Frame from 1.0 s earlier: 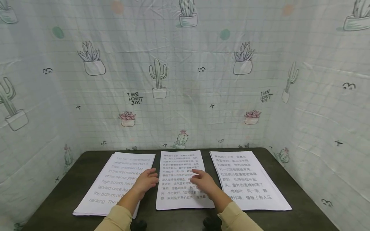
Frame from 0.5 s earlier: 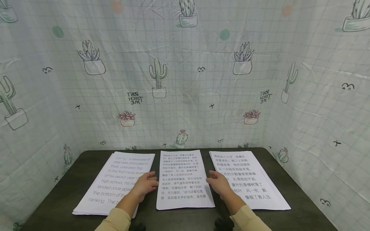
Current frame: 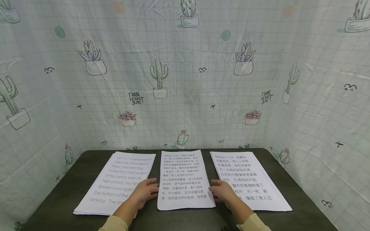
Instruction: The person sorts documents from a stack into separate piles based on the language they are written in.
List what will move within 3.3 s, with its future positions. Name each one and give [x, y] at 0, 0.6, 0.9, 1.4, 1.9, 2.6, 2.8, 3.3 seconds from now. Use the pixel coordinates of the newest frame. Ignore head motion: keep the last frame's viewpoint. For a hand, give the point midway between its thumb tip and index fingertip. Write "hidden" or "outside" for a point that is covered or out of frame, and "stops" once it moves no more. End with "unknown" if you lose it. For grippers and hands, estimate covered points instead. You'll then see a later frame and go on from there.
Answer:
white sheet with small Chinese text: [184, 178] [185, 179] [185, 175] [196, 164] [219, 165] [236, 169] [239, 170] [244, 175]
left hand: [164, 183] [167, 191] [168, 188] [179, 178] [202, 178] [221, 183] [225, 184] [231, 187]
right hand: [216, 184] [216, 189] [217, 186] [228, 180] [254, 184] [274, 185] [278, 185] [283, 186]

